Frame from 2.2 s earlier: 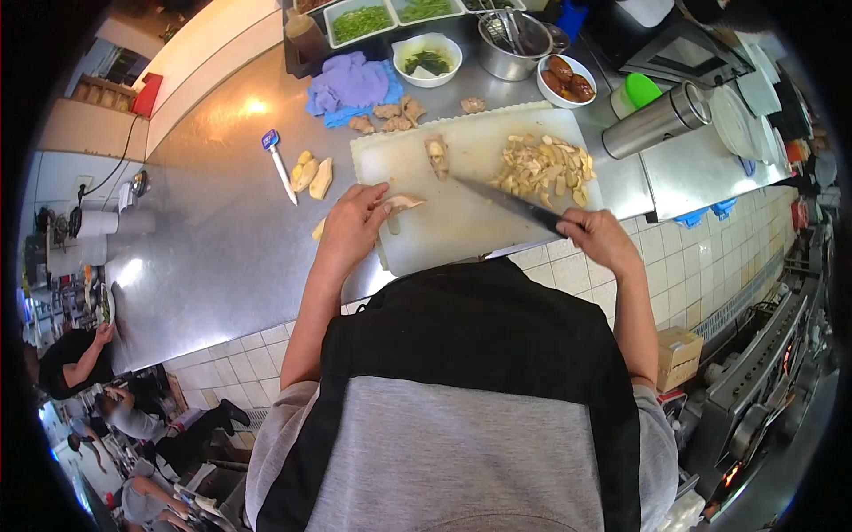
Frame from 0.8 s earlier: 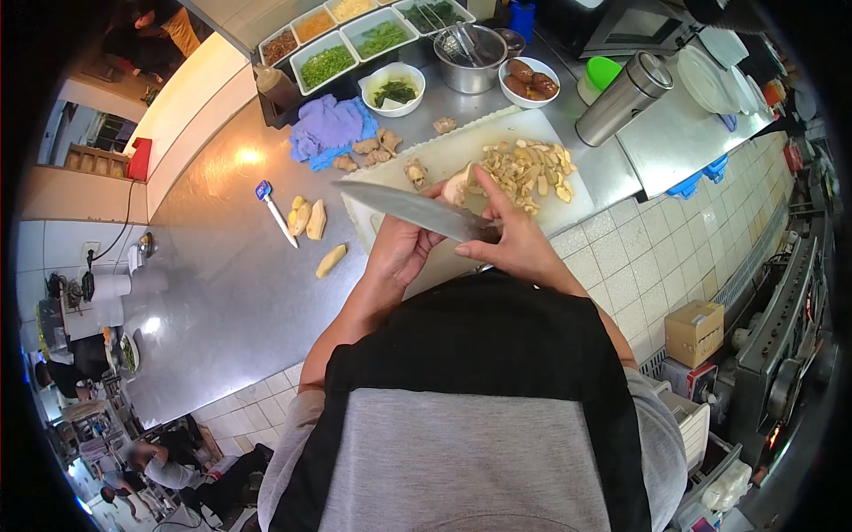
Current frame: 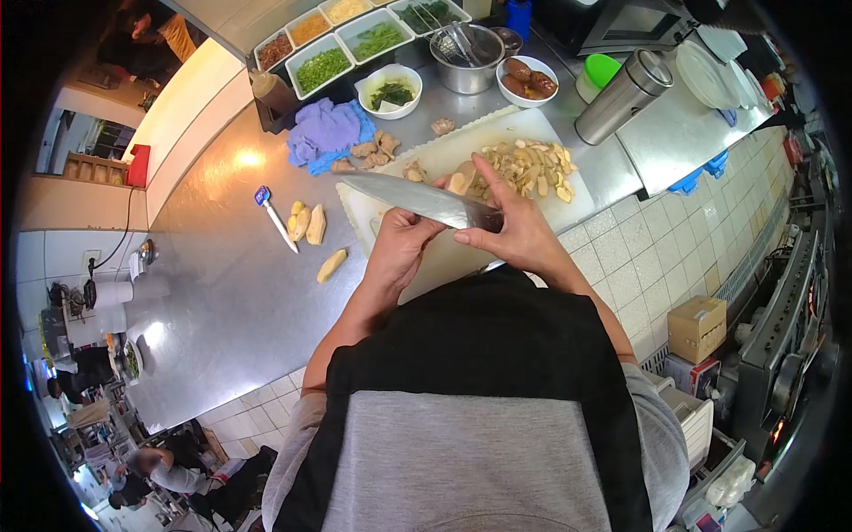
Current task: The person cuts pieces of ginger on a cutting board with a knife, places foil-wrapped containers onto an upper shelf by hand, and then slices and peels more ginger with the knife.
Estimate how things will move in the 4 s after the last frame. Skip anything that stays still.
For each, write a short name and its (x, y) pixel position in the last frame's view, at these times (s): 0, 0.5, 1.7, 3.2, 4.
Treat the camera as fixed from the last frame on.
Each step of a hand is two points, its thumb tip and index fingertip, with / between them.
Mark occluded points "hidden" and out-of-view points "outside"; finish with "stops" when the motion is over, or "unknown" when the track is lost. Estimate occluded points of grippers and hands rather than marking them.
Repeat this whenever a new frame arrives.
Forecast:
chef's knife with black handle: (429, 202) (426, 195) (458, 146) (430, 180) (435, 171)
long curved ginger piece: (459, 184) (459, 182) (458, 203) (437, 213) (448, 208)
right hand: (459, 237)/(480, 158) (456, 232)/(476, 157) (473, 193)/(488, 159) (460, 220)/(473, 179) (459, 211)/(473, 171)

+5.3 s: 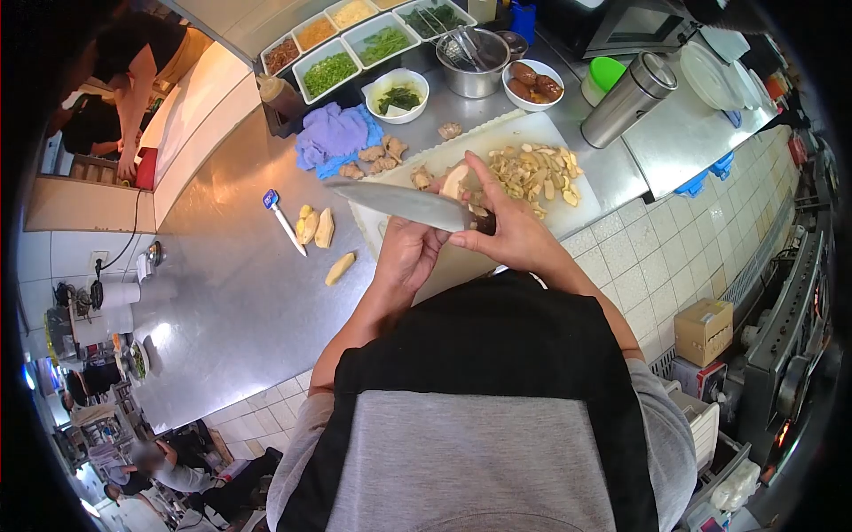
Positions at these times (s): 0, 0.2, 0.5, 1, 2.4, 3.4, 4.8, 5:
chef's knife with black handle: (423, 207) (425, 198) (432, 174) (426, 216) (430, 219) (462, 142) (432, 216) (430, 218)
long curved ginger piece: (454, 185) (461, 184) (460, 212) (458, 184) (461, 186) (464, 205) (454, 189) (455, 190)
left hand: (434, 205)/(443, 186) (441, 214)/(450, 197) (454, 215)/(464, 202) (439, 199)/(451, 179) (443, 199)/(459, 183) (449, 209)/(468, 195) (434, 199)/(452, 187) (437, 198)/(450, 187)
right hand: (453, 241)/(473, 155) (456, 231)/(471, 161) (457, 216)/(476, 167) (454, 247)/(479, 157) (466, 253)/(471, 160) (480, 197)/(487, 155) (469, 249)/(471, 175) (465, 251)/(472, 172)

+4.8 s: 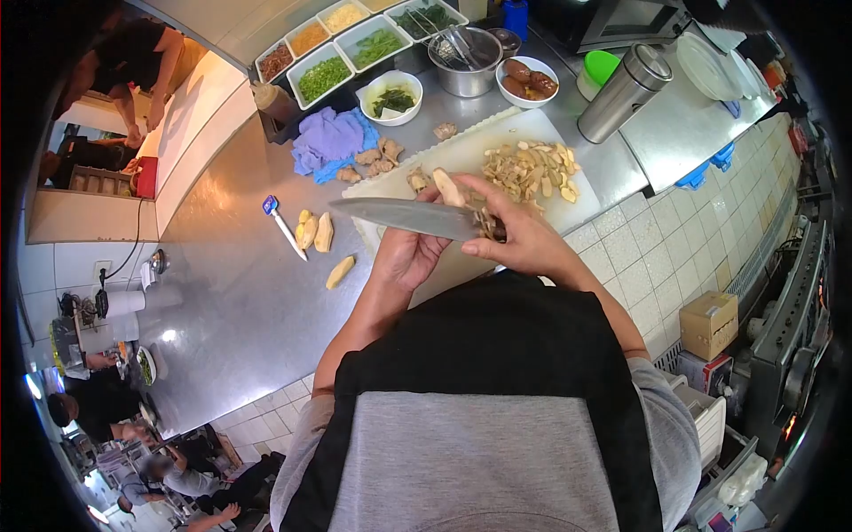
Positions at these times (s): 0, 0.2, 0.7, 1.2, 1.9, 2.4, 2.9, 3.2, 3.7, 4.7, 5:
chef's knife with black handle: (426, 218) (425, 220) (424, 208) (422, 207) (418, 216) (463, 156) (424, 196) (447, 181) (417, 218) (421, 210) (428, 188)
long curved ginger piece: (449, 190) (450, 191) (453, 198) (454, 197) (452, 199) (459, 217) (454, 214) (448, 216) (454, 197) (456, 196) (455, 223)
left hand: (429, 201)/(446, 188) (431, 200)/(445, 188) (446, 218)/(454, 203) (446, 221)/(454, 207) (442, 220)/(447, 194) (449, 222)/(463, 202) (442, 224)/(454, 203) (431, 209)/(448, 191) (439, 216)/(448, 193) (440, 220)/(451, 202) (439, 219)/(454, 211)
right hand: (464, 250)/(464, 176) (460, 252)/(465, 173) (459, 245)/(469, 180) (455, 241)/(472, 189) (456, 249)/(458, 179) (473, 191)/(480, 180) (456, 230)/(463, 181) (464, 218)/(473, 160) (450, 244)/(463, 175) (455, 237)/(464, 181) (461, 225)/(468, 178)

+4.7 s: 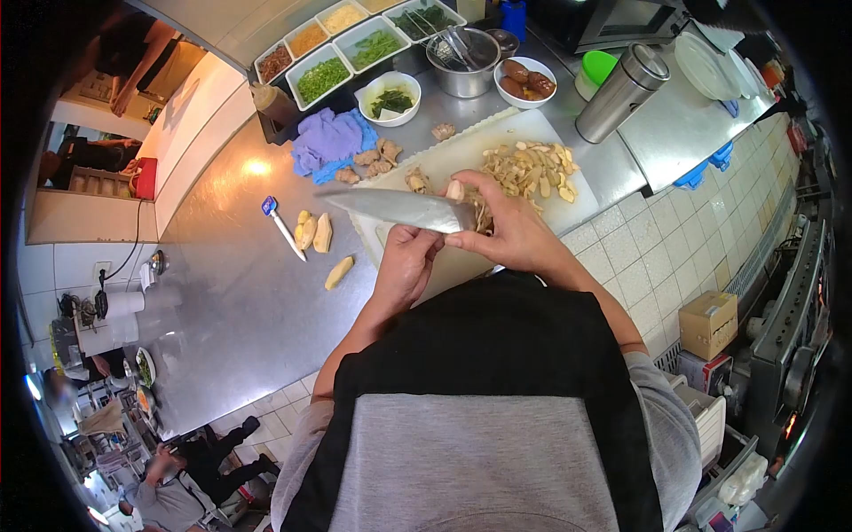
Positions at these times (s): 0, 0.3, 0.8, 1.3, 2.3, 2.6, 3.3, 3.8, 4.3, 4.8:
chef's knife with black handle: (419, 210) (426, 188) (481, 176) (496, 250) (473, 170) (423, 205) (491, 180) (425, 186) (423, 197) (418, 183)
long curved ginger piece: (454, 196) (453, 223) (460, 215) (449, 224) (345, 247) stops
knobby ginger piece: (417, 180) (417, 180) (417, 180) (417, 180) (446, 195) (447, 188) (477, 222) (446, 194) (444, 186) (452, 198)
left hand: (438, 220)/(449, 202) (438, 219)/(452, 211) (447, 223)/(460, 203) (446, 245)/(449, 214) (449, 198)/(441, 173) (446, 206)/(439, 170) (466, 234)/(467, 197) (438, 206)/(440, 175) (427, 205)/(435, 176) (435, 206)/(445, 180)
right hand: (453, 237)/(462, 181) (459, 225)/(466, 178) (478, 194)/(470, 184) (467, 207)/(459, 198) (489, 202)/(491, 172) (455, 237)/(462, 167) (476, 168)/(483, 170) (454, 220)/(463, 174) (454, 231)/(459, 175) (450, 221)/(465, 173)

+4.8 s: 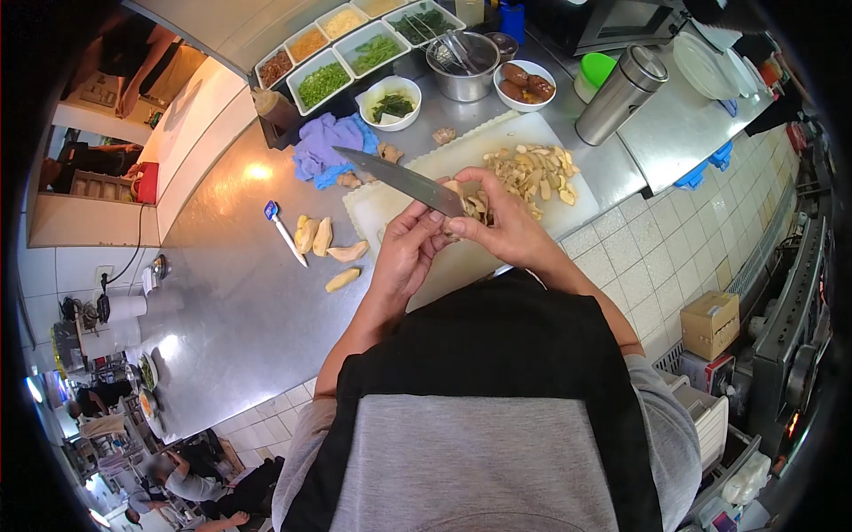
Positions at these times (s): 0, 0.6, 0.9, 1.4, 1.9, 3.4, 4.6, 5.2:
chef's knife with black handle: (419, 188) (423, 203) (423, 193) (415, 211) (424, 196) (413, 219) (424, 204) (428, 197)
knobby ginger piece: (453, 202) (449, 191) (449, 200) (446, 193) (446, 198) (437, 197) (447, 208) (446, 228)
left hand: (436, 210)/(446, 184) (427, 205)/(440, 182) (433, 216)/(446, 194) (430, 206)/(441, 182) (437, 211)/(443, 187) (425, 208)/(427, 183) (434, 217)/(439, 193) (446, 228)/(444, 209)
right hand: (451, 225)/(465, 177) (455, 232)/(461, 177) (450, 228)/(461, 178) (450, 240)/(459, 179) (455, 227)/(462, 188) (448, 244)/(454, 188) (457, 239)/(462, 184) (452, 233)/(459, 189)

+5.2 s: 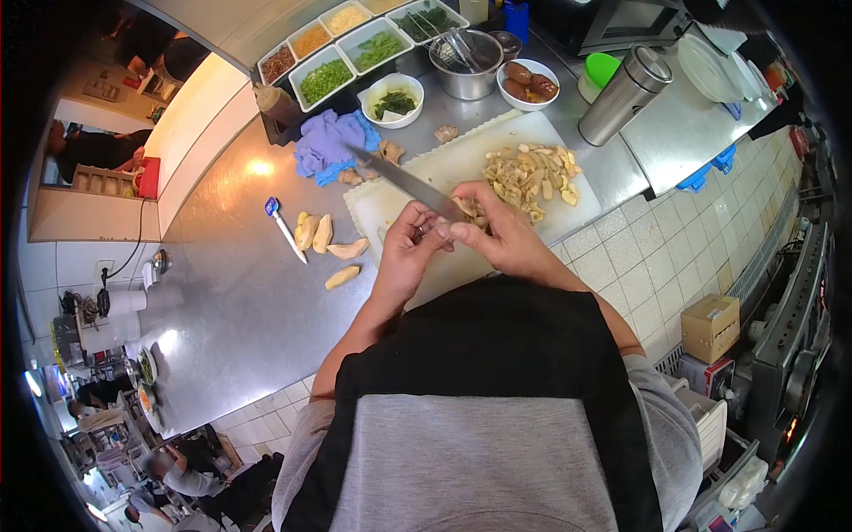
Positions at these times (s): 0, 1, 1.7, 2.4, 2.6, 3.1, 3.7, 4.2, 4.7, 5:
chef's knife with black handle: (429, 196) (437, 197) (414, 223) (445, 176) (421, 216) (425, 192) (420, 209) (428, 209) (488, 193) (426, 204)
knobby ginger piece: (446, 226) (425, 206) (447, 200) (452, 217) (449, 198) (449, 217) (454, 199) (453, 199) (465, 216) (452, 197)
left hand: (447, 226)/(445, 207) (426, 207)/(425, 180) (442, 224)/(437, 181) (438, 216)/(448, 194) (433, 215)/(437, 186) (446, 223)/(452, 197) (441, 223)/(445, 195) (439, 219)/(445, 195) (449, 220)/(460, 191) (431, 213)/(441, 188)
right hand: (452, 231)/(460, 188) (465, 231)/(455, 187) (454, 254)/(461, 176) (466, 214)/(473, 168) (453, 246)/(460, 179) (452, 229)/(464, 181) (455, 241)/(463, 182) (461, 242)/(464, 182) (472, 199)/(469, 178) (461, 239)/(461, 173)

